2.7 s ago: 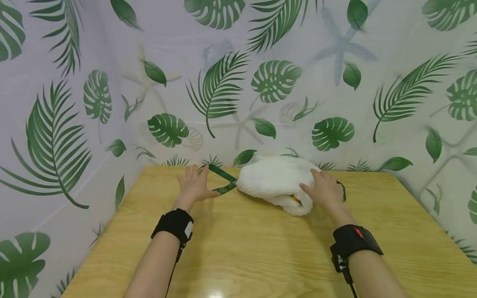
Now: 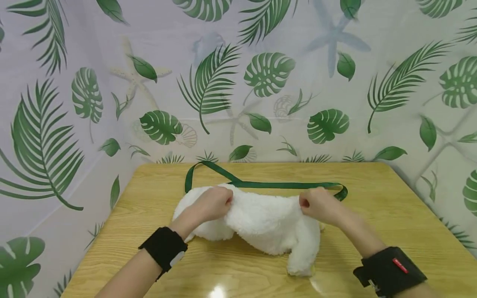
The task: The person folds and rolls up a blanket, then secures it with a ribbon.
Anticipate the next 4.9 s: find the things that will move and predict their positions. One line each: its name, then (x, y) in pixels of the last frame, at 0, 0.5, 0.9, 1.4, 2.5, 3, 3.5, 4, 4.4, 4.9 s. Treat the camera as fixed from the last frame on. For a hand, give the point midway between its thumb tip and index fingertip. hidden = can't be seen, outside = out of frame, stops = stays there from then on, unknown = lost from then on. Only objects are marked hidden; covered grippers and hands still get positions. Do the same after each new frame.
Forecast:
white fleece blanket with yellow gingham side: (257, 219) (253, 226) (253, 226) (252, 224) (263, 212) (248, 246) (250, 249) (256, 247) (260, 244) (255, 224)
left hand: (237, 198) (235, 209) (196, 223) (201, 226) (150, 202) (157, 247) (202, 187) (224, 198) (215, 191) (200, 155)
right hand: (303, 203) (303, 216) (314, 248) (306, 258) unknown

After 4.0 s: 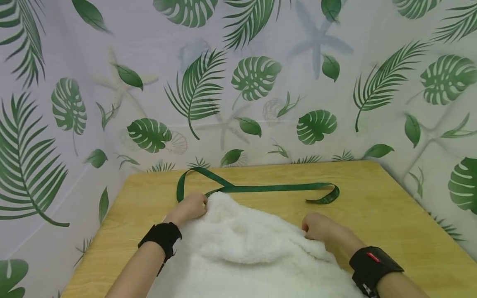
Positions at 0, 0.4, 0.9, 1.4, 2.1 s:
white fleece blanket with yellow gingham side: (250, 252) (253, 249) (247, 229) (246, 241) (242, 237)
left hand: (216, 203) (207, 196) (189, 160) (196, 193) (192, 205)
right hand: (307, 229) (319, 206) (315, 154) unknown

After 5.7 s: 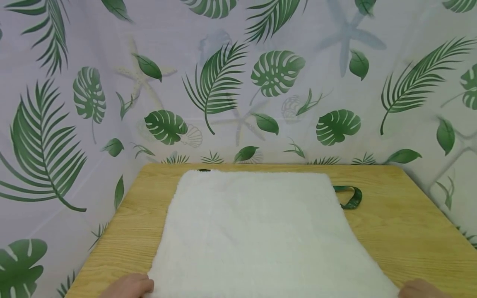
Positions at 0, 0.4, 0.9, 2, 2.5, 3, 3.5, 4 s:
white fleece blanket with yellow gingham side: (261, 237) (262, 234) (263, 229) (264, 201) (261, 201) stops

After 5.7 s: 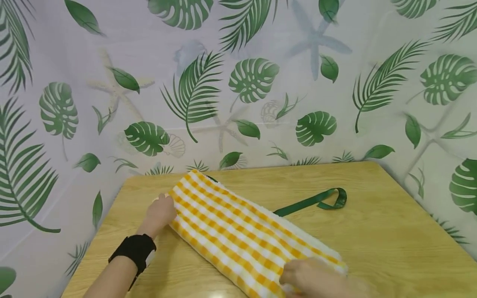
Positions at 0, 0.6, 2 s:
white fleece blanket with yellow gingham side: (242, 236) (238, 238) (259, 228)
left hand: (185, 204) (203, 227) (236, 198)
right hand: (287, 275) (265, 211) (296, 237)

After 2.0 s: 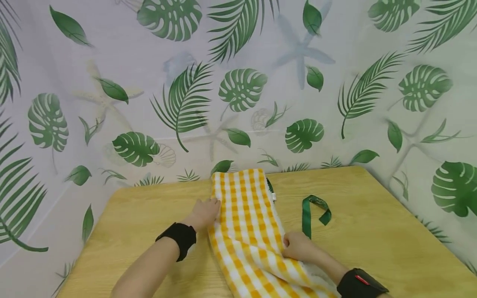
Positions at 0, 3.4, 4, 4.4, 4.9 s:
white fleece blanket with yellow gingham side: (252, 236) (245, 247) (243, 240) (244, 239) (248, 223)
left hand: (228, 205) outside (206, 276) (208, 253) (214, 184)

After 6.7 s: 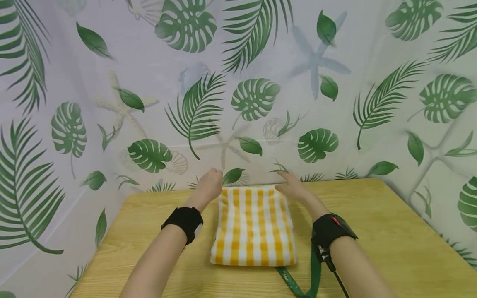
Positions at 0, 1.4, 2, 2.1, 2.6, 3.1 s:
white fleece blanket with yellow gingham side: (253, 226) (254, 226) (253, 225) (253, 224) (240, 218) (238, 228)
green ribbon: (309, 286) (309, 286) (309, 286) (309, 286) (309, 286) (308, 246)
left hand: (229, 178) (241, 233) (243, 248) (241, 244) (225, 232) (225, 251)
right hand: (283, 178) (280, 238) (277, 244) (277, 240) (265, 227) (282, 252)

